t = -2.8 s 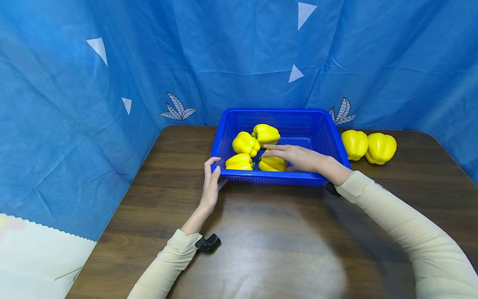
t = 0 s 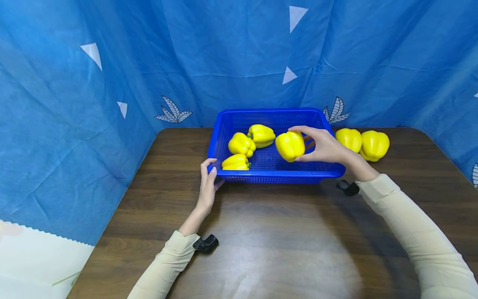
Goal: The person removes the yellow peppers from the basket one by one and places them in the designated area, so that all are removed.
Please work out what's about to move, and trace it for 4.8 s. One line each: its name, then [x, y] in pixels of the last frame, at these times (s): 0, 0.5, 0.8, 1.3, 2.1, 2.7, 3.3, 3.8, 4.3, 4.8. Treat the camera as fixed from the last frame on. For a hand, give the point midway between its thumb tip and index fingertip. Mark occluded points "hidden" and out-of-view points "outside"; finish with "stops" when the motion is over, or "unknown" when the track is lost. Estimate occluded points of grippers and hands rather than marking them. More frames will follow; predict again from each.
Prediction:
yellow bell pepper: [290, 145] [300, 141] [308, 137] [320, 133] [351, 129] [367, 131] [382, 132] [391, 136] [405, 140] [413, 145]
right hand: [294, 145] [306, 139] [315, 136] [327, 132] [360, 128] [377, 130] [392, 132] [401, 136] [416, 139] [425, 145]

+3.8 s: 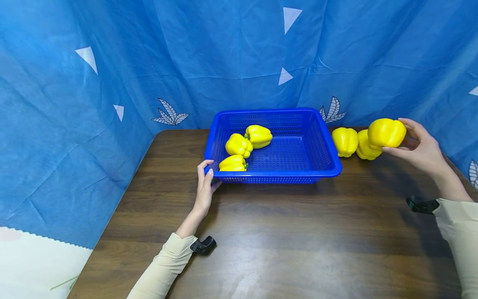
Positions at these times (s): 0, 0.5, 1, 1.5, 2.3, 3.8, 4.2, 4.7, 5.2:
yellow bell pepper: [387, 134] [402, 137] [410, 142] [406, 149] [401, 150] [398, 146] stops
right hand: [397, 134] [412, 136] [422, 142] [416, 146] [411, 146] [410, 142] [409, 143] stops

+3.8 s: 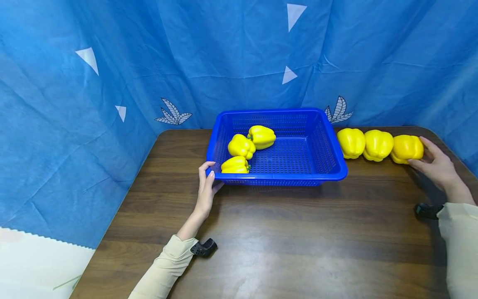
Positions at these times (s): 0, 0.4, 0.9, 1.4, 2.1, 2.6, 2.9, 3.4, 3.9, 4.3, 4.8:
right hand: [420, 144] [419, 144] [419, 145] [421, 148] [430, 148] [433, 148] [431, 143] [420, 133] [401, 127] [386, 122] [366, 117]

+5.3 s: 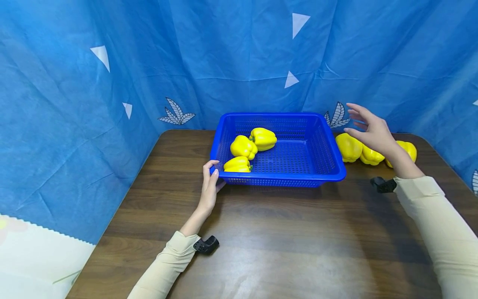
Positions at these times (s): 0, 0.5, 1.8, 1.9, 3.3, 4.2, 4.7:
right hand: [348, 115] [334, 113] [293, 110] [291, 111] [261, 133] [258, 139] [259, 138]

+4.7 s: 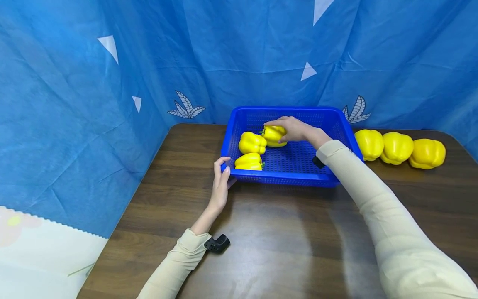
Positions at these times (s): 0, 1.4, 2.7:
yellow bell pepper: [275, 135] [289, 133] [307, 122]
right hand: [272, 133] [288, 128] [308, 113]

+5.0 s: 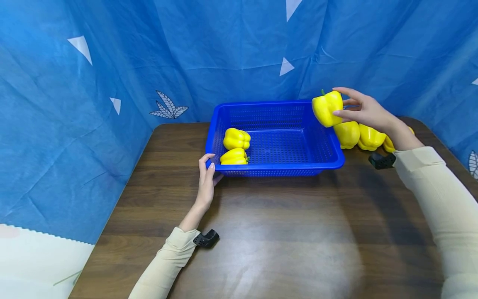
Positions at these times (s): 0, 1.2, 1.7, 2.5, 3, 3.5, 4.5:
yellow bell pepper: [328, 109] [349, 118] [354, 132] [355, 146] [356, 150] [355, 157] [356, 159]
right hand: [336, 99] [359, 110] [366, 121] [367, 137] [367, 141] [367, 148] [369, 150]

